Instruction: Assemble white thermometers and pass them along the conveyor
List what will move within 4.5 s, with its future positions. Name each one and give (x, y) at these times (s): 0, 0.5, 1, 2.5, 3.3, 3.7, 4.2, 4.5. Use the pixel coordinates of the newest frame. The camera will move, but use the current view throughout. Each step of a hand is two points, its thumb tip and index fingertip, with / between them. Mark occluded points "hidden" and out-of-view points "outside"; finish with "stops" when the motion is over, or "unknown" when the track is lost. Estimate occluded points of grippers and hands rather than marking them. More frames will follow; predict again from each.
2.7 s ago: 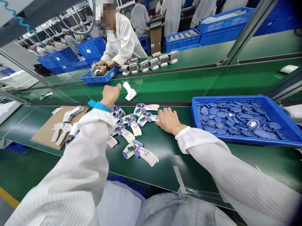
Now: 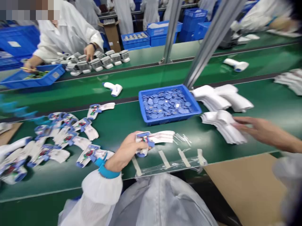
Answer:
thermometer body with circuit board: (153, 138) (154, 138) (153, 139) (146, 140) (140, 140) (136, 129) (143, 129) (144, 129)
white thermometer cover shell: (224, 119) hidden hidden (139, 142) (138, 139) (134, 129) (141, 129) (143, 129)
left hand: (152, 145)/(150, 137) (148, 131)/(153, 137) (150, 143)/(152, 137) (147, 147)/(144, 140) (136, 142)/(135, 137) (136, 130)/(135, 129) (142, 130)/(143, 125) (144, 131)/(145, 125)

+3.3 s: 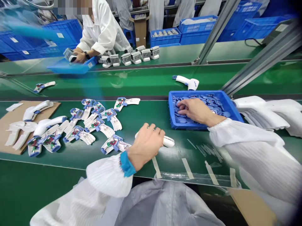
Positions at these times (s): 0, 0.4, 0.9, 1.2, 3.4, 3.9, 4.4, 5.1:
thermometer body with circuit board: (160, 140) (158, 128) (165, 130) (167, 130) (137, 77) stops
thermometer body with circuit board: (44, 87) (44, 87) (44, 87) (44, 87) (75, 82) (78, 80) (86, 74) (194, 170)
white thermometer cover shell: (161, 139) (159, 128) (166, 130) (168, 130) (137, 77) stops
left hand: (160, 142)/(159, 136) (165, 130)/(162, 128) (175, 132)/(173, 126) (176, 134)/(176, 127) (80, 88)/(74, 87) (83, 86)/(79, 85) (87, 73)/(85, 76) (184, 162)/(173, 150)
right hand: (182, 110)/(179, 108) (178, 110)/(177, 110) (184, 124)/(177, 122) (183, 128)/(177, 120) (135, 117)/(135, 112) (141, 125)/(140, 119) (152, 122)/(152, 118) (191, 160)/(182, 153)

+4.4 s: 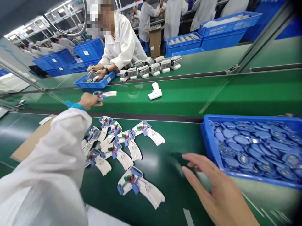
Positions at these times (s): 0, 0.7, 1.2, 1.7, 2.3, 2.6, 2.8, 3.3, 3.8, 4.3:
left hand: (106, 93)/(104, 96) outside outside/(236, 214) (235, 211)/(217, 191) outside/(244, 211) outside/(253, 215) outside/(241, 212) outside/(235, 201) outside/(215, 212) outside/(227, 210)
right hand: (188, 169)/(185, 158) outside outside outside unknown

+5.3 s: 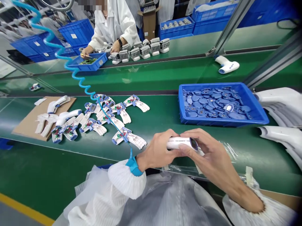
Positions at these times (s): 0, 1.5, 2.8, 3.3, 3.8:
thermometer body with circuit board: (182, 143) (165, 115) (175, 139) (168, 138) (109, 76)
white thermometer cover shell: (182, 145) (165, 115) (175, 139) (168, 138) (109, 76)
left hand: (190, 153)/(180, 143) (169, 121)/(163, 122) (171, 120)/(165, 131) (168, 116)/(166, 127) (107, 74)/(103, 77)
right hand: (180, 142)/(180, 139) (190, 98)/(189, 98) (173, 139)/(171, 141) unknown

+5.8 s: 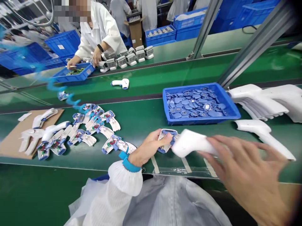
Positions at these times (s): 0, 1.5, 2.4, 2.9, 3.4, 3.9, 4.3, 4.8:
thermometer body with circuit board: (170, 138) (162, 146) (164, 137) (153, 132) (153, 121) (158, 126) (158, 138) (152, 140)
white thermometer cover shell: hidden (163, 148) (166, 136) (153, 132) (154, 122) (159, 126) (159, 138) (152, 140)
blue oval cap: hidden hidden hidden hidden (176, 109) (171, 120) hidden hidden
left hand: (174, 134)/(175, 138) (176, 152)/(169, 145) (173, 145)/(165, 137) (155, 139)/(155, 133) (163, 125)/(163, 121) (167, 128)/(168, 125) (156, 119)/(153, 133) (147, 117)/(145, 132)

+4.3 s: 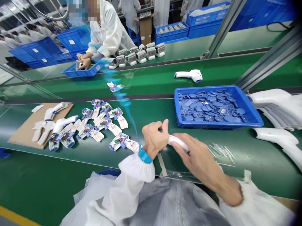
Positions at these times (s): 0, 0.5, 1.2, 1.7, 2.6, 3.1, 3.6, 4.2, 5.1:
thermometer body with circuit board: (175, 141) (168, 143) (195, 74) stops
thermometer body with circuit board: (115, 87) (115, 87) (142, 83) (162, 81) (199, 148) (204, 150) (193, 143) (177, 149) (163, 139)
white thermometer cover shell: (175, 141) (168, 143) (195, 74) stops
white thermometer cover shell: (284, 140) (284, 140) (284, 140) (284, 140) (284, 140) (243, 146) (211, 152) (175, 145) (164, 138)
left hand: (166, 120)/(162, 134) (157, 117)/(154, 132) unknown
right hand: (175, 143)/(172, 139) (163, 145)/(164, 152) unknown

